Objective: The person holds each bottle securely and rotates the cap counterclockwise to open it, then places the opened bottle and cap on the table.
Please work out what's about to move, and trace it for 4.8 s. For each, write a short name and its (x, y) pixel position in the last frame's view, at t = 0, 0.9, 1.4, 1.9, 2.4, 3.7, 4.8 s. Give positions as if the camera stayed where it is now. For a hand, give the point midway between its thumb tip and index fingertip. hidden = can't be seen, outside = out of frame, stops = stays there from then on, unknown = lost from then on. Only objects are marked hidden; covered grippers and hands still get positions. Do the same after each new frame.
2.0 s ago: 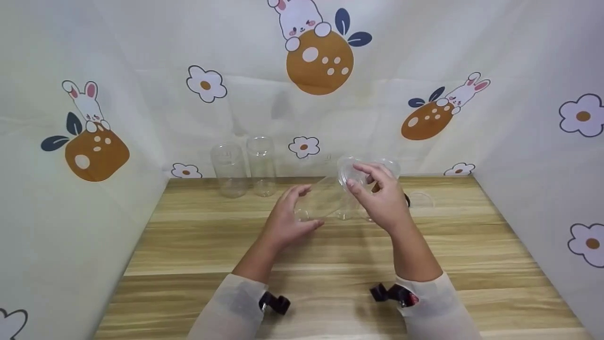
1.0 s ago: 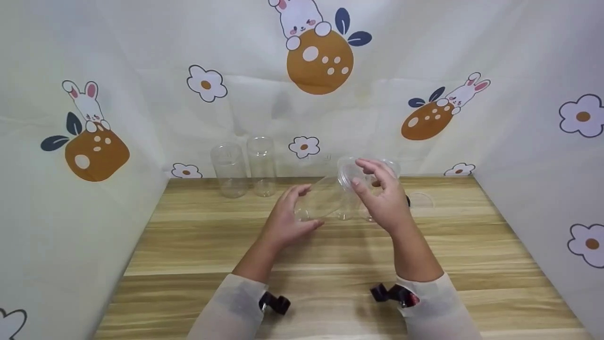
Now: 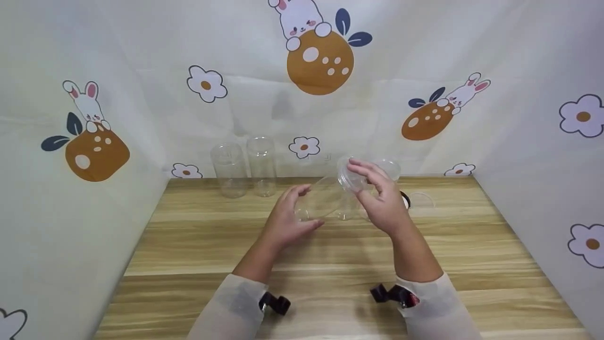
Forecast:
clear plastic bottle: (325, 196) (325, 197) (325, 196) (324, 196) (325, 196) (299, 180) (294, 173)
clear plastic cap: (352, 174) (353, 174) (352, 173) (351, 174) (352, 173) (420, 169) (431, 196)
left hand: (314, 207) (314, 207) (313, 206) (313, 206) (313, 206) (291, 194) (288, 187)
right hand: (346, 180) (348, 176) (344, 178) (347, 179) (346, 176) (415, 162) (431, 193)

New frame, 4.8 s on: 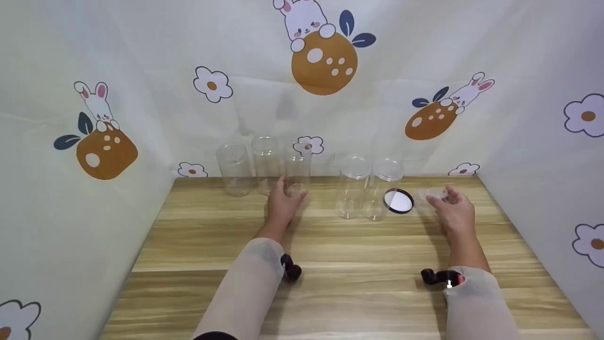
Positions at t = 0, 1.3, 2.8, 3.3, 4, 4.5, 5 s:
clear plastic cap: (434, 195) (451, 202) hidden hidden hidden (450, 200) (450, 200)
clear plastic bottle: (351, 191) (351, 191) (351, 191) (352, 190) (339, 184) (335, 192) (334, 190)
left hand: (292, 186) (288, 186) (335, 206) (341, 200) (328, 197) (322, 197) (317, 196)
right hand: (434, 193) (458, 207) (425, 173) (423, 170) (403, 163) (362, 168) (355, 171)

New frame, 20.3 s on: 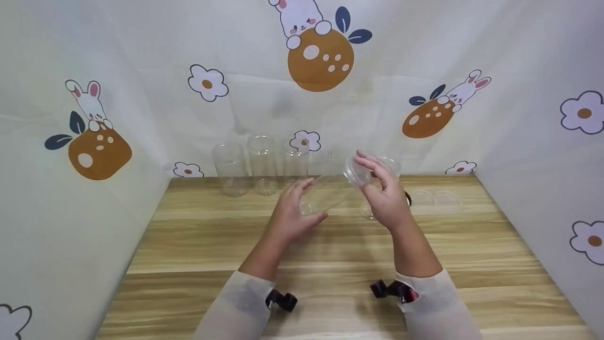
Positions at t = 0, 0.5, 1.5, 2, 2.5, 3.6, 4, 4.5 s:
clear plastic bottle: (330, 190) (330, 190) (329, 190) (329, 190) (329, 190) (326, 189) (321, 188) (323, 179)
clear plastic cap: (358, 171) (357, 171) (357, 170) (358, 171) (358, 171) (368, 167) (395, 170) (440, 181)
right hand: (353, 172) (352, 171) (353, 170) (351, 171) (353, 174) (362, 166) (388, 165) (430, 180)

